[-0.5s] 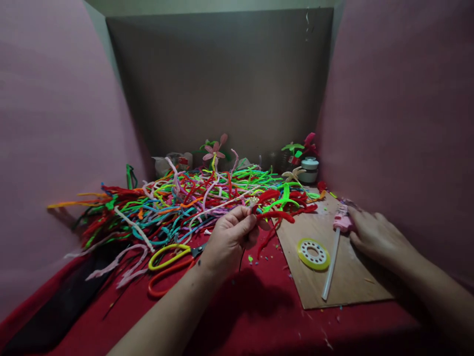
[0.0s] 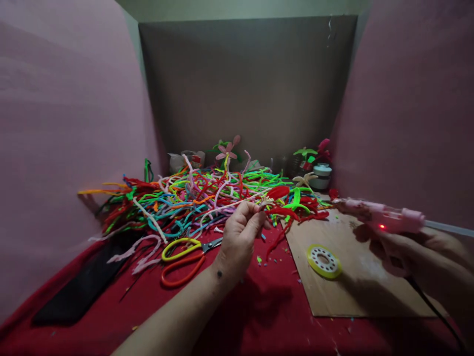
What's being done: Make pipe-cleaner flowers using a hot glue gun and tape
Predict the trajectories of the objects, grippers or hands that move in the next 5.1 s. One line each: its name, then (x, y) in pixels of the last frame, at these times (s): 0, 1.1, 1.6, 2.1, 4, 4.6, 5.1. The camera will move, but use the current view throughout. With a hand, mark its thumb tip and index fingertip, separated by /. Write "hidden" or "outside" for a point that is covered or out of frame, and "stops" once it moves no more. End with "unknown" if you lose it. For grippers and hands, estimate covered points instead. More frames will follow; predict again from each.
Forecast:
pink hot glue gun: hidden (341, 233) (340, 232) (341, 233) hidden (369, 243) (369, 243)

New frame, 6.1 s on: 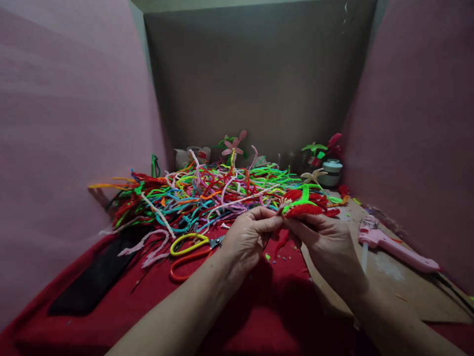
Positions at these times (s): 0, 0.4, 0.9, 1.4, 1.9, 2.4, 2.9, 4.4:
red pipe-cleaner flower on wire stem: (284, 206) (291, 205) (291, 206) (293, 207) (295, 206) (301, 204) (293, 205) (294, 205)
red pipe-cleaner petal: (304, 210) (311, 205) (311, 204) (314, 205) (314, 200) (320, 203) hidden hidden
left hand: (285, 221)/(275, 220) (292, 223)/(280, 223) (293, 225)/(280, 224) (297, 232)/(279, 229) (302, 231)/(292, 226) (296, 224)/(297, 239) (289, 221)/(290, 233) (292, 222)/(292, 236)
right hand: (285, 220)/(284, 220) (290, 220)/(289, 218) (289, 219)/(291, 221) (291, 223)/(292, 229) (296, 221)/(296, 219) (298, 222)/(295, 220) (313, 201)/(309, 208) (299, 214)/(303, 218)

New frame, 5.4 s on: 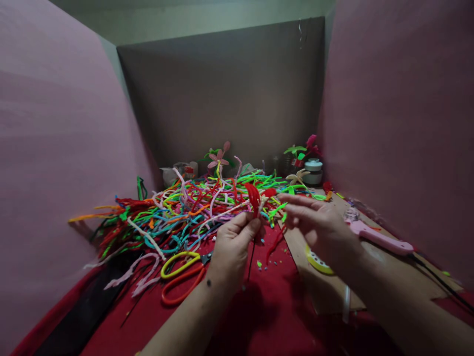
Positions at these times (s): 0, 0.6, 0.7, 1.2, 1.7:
red pipe-cleaner petal: hidden (299, 197) (303, 197) (272, 195) (275, 197)
left hand: (261, 220)/(264, 233) (258, 217)/(260, 223) (257, 217)/(261, 224) (265, 221)/(269, 221) (265, 223)/(269, 230)
right hand: (287, 206)/(283, 198) (305, 203)/(302, 204) (307, 193)/(305, 194) (293, 200)/(291, 199) (330, 217)/(320, 205)

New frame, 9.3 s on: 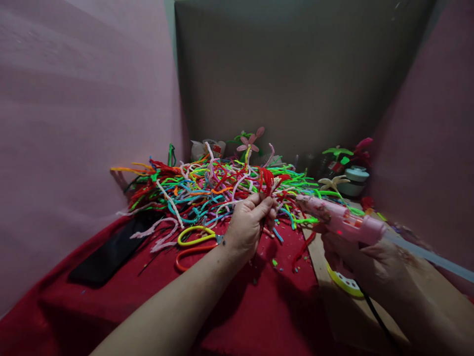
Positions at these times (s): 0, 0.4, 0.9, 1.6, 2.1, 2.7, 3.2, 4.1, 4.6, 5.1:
pink hot glue gun: hidden hidden hidden (393, 230) (399, 255) (414, 267) stops
red pipe-cleaner flower on wire stem: (267, 186) (267, 186) (266, 187) (268, 184) (270, 184) (284, 190) (288, 194) (290, 196) (296, 200) (304, 203)
red pipe-cleaner petal: hidden hidden hidden hidden hidden (315, 201) (323, 203) (317, 201) (323, 202) (331, 205)
left hand: (276, 200)/(274, 205) (277, 198)/(274, 205) (275, 199)/(274, 205) (277, 198)/(276, 203) (279, 199)/(277, 205) (291, 208)/(291, 217) (294, 213)/(299, 218) (291, 215)/(293, 224) (298, 218)/(294, 228) (307, 227)/(300, 230)

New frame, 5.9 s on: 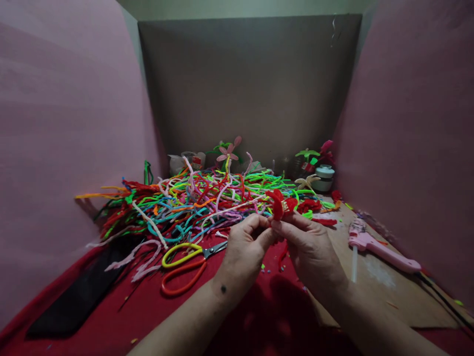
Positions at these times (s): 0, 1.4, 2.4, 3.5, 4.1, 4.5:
pink hot glue gun: (373, 246) (373, 246) (373, 246) (390, 222) (314, 211) (303, 216)
red pipe-cleaner flower on wire stem: (280, 209) (262, 200) (280, 212) (260, 202) (240, 197) (242, 198)
red pipe-cleaner petal: hidden (308, 201) (294, 211) (274, 196) (255, 193) (257, 197)
left hand: (285, 226)/(280, 236) (268, 212)/(271, 227) (284, 229)/(289, 242) (266, 215)/(267, 220) (246, 203)/(247, 209) (249, 206)/(251, 211)
right hand: (274, 223)/(272, 212) (313, 207)/(306, 203) (307, 223)/(304, 219) (380, 233)/(370, 227) (302, 222)/(297, 226) (297, 232)/(290, 232)

